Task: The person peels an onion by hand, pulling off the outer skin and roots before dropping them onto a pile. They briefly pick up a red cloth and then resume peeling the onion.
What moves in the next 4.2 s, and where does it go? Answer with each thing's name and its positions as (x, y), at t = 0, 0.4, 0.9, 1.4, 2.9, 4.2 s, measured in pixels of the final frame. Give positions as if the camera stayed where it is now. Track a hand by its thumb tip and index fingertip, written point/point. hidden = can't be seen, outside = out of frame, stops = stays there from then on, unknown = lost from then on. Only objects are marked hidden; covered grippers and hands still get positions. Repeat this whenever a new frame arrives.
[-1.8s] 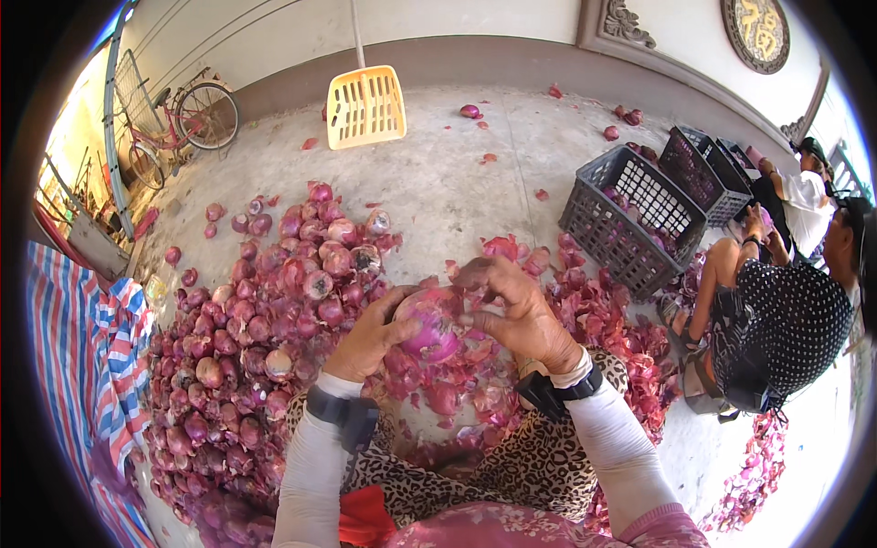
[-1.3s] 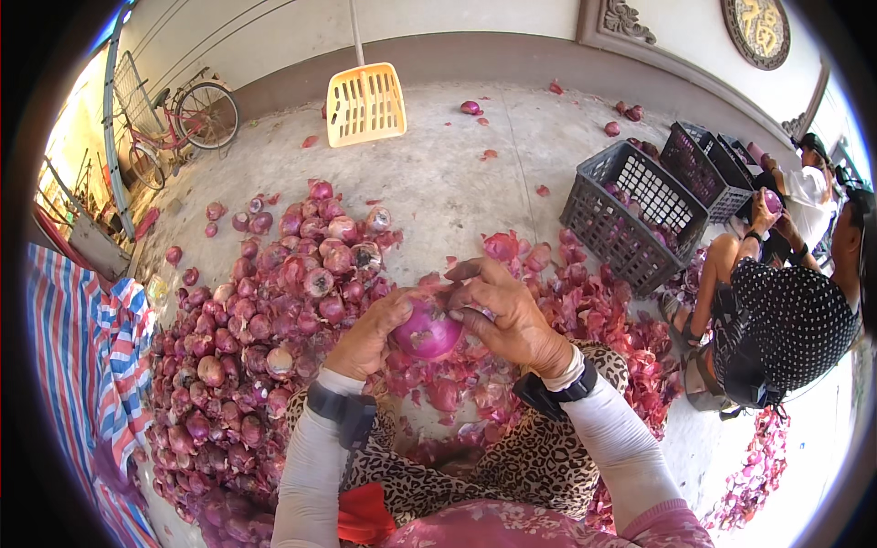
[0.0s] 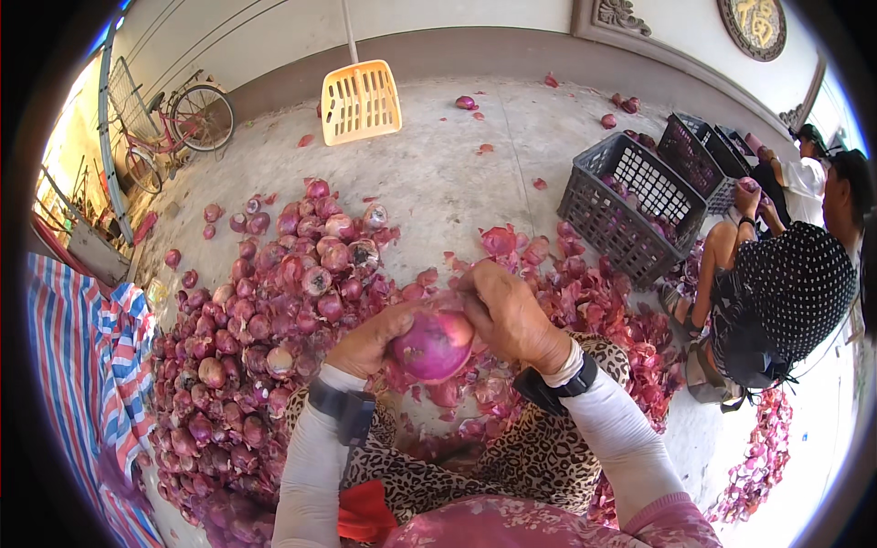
large red onion: (432, 344) (429, 334) (429, 322) (422, 317) (418, 296) (396, 279)
left hand: (400, 311)/(438, 302) (411, 344)/(431, 299) (411, 332)/(423, 284) (394, 304)/(419, 279) (391, 294)/(414, 272) (353, 262)/(381, 252)
right hand: (465, 300)/(463, 290) (488, 280)/(482, 274) (457, 303)/(450, 286) (452, 309)/(446, 283) (450, 320)/(452, 292) (435, 349)/(431, 340)

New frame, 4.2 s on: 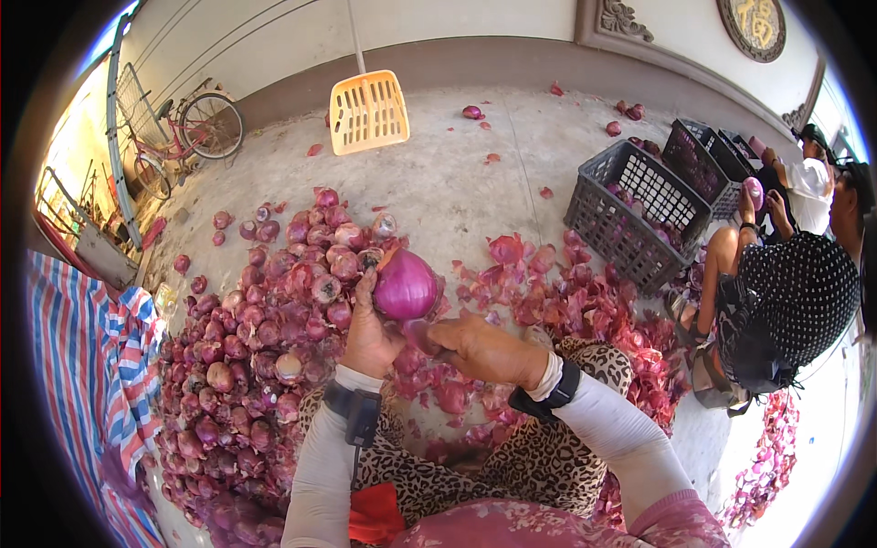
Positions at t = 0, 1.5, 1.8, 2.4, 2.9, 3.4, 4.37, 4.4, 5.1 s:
large red onion: (406, 286) (415, 282) (415, 291) (423, 306) (422, 303) (418, 299) (407, 289) (410, 289) (416, 291)
left hand: (364, 270)/(391, 261) (387, 278)/(405, 265) (390, 282)/(408, 270) (416, 318)/(412, 273) (420, 314)/(417, 277) (412, 299)/(400, 279) (373, 274)/(400, 272) (376, 274)/(403, 272) (390, 275)/(414, 271)
right hand: (443, 354)/(439, 346) (437, 316)/(436, 314) (438, 329)/(446, 327) (472, 321)/(465, 285) (455, 333)/(444, 293) (449, 331)/(441, 299) (449, 339)/(449, 320) (447, 335)/(447, 311) (444, 327)/(437, 313)

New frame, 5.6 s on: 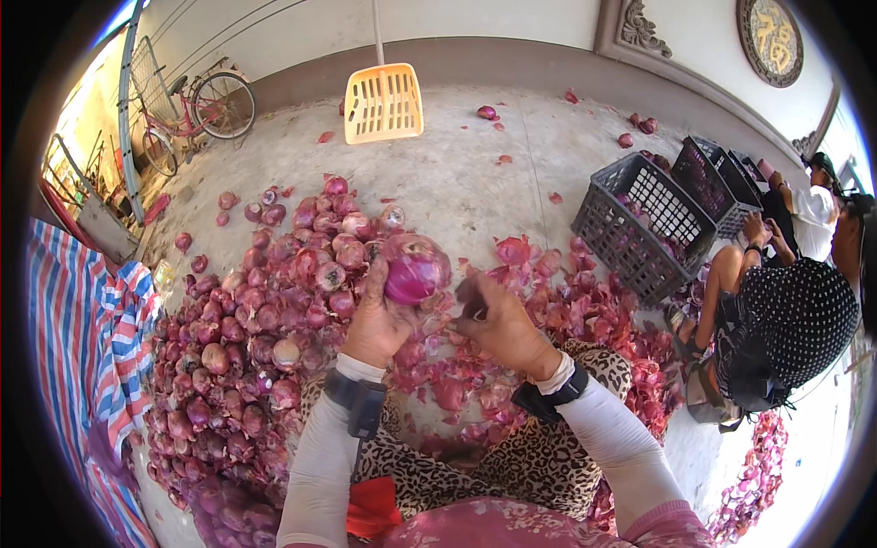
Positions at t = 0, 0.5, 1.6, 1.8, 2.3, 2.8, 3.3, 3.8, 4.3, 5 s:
large red onion: (414, 270) (447, 277) (427, 275) (432, 281) (414, 267) (424, 274) (419, 266) (436, 280) (454, 273) (462, 288)
left hand: (366, 259)/(408, 247) (401, 269)/(428, 255) (399, 269)/(423, 247) (404, 270)/(431, 249) (369, 255)/(414, 246) (374, 257)/(426, 250) (377, 260)/(415, 247) (411, 288)/(425, 255) (408, 282)/(428, 251) (429, 284)/(430, 263)
right hand: (450, 331)/(453, 299) (452, 323)/(475, 261) (459, 314)/(464, 291) (457, 310)/(462, 285) (450, 355)/(446, 346) (452, 307)/(462, 279) (442, 352)/(435, 344) (451, 317)/(455, 265) (472, 313)/(467, 253) (466, 333)/(475, 248)

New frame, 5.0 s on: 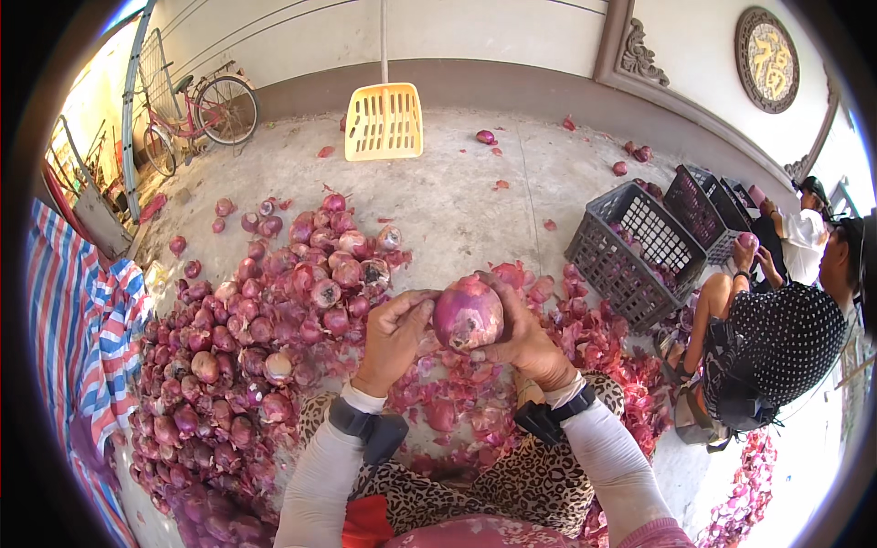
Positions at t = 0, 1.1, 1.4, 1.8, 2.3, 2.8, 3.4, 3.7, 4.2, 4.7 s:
large red onion: (467, 314) (459, 314) (460, 314) (450, 315) (434, 305) (434, 301) (431, 305) (437, 317) (441, 322) (441, 324)
left hand: (435, 308)/(436, 288) (423, 295)/(426, 297) (420, 295)/(422, 299) (421, 290)/(452, 294) (399, 282)/(439, 282) (397, 281)/(428, 280) (395, 284)/(419, 283) (407, 287)/(432, 292) (418, 290)/(437, 297) (416, 290)/(437, 301)
right hand: (470, 357)/(480, 275) (460, 347)/(483, 282) (460, 346)/(483, 285) (455, 347)/(471, 289) (464, 335)/(467, 313) (464, 327)/(461, 312) (456, 335)/(447, 314) (460, 346)/(446, 326) (467, 347)/(452, 325) (468, 352)/(456, 339)

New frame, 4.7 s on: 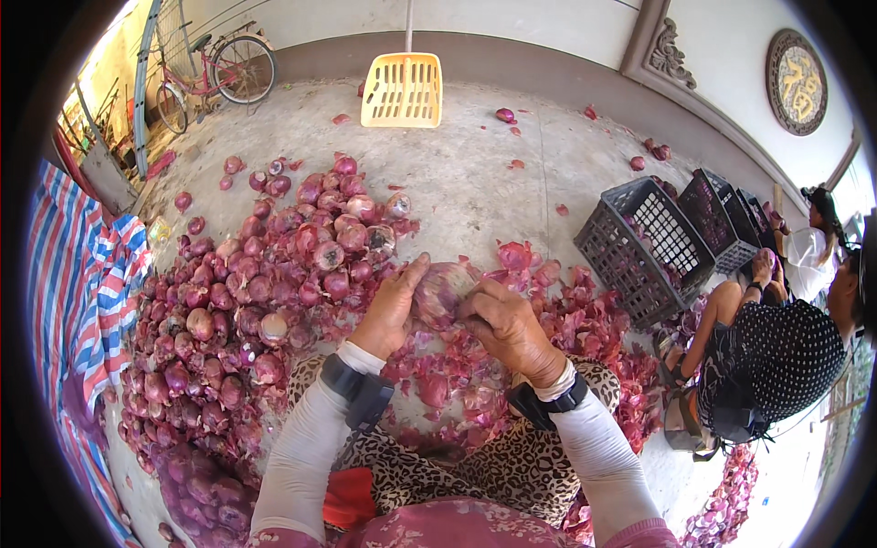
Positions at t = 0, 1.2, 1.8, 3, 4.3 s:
left hand: (421, 257)/(442, 271) (413, 251)/(449, 263) (425, 265)/(456, 282) (427, 262)/(461, 277) (415, 251)/(451, 260)
right hand: (469, 326)/(458, 312) (464, 321)/(452, 288) (466, 339)/(454, 309) (470, 324)/(478, 318) (500, 293)/(503, 281)

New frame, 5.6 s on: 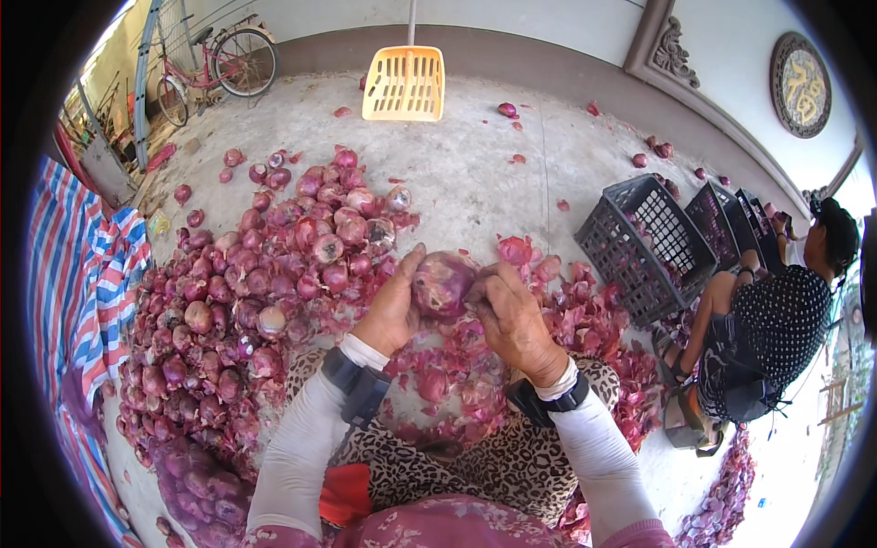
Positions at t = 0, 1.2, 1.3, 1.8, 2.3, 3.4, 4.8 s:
large red onion: (444, 285) (447, 283) (445, 283) (465, 278) (487, 278) (691, 266) hidden
left hand: (421, 250)/(454, 263) (418, 243)/(454, 257) (417, 245)/(454, 260) (432, 254)/(447, 248) (451, 257)/(464, 247) (429, 265)/(438, 269) (323, 377)/(318, 371)
right hand: (482, 303)/(477, 295) (472, 308)/(465, 292) (476, 306)/(468, 294) (465, 318)/(489, 251) (474, 309)/(494, 261) (549, 243)/(542, 243) (442, 331)/(435, 316)

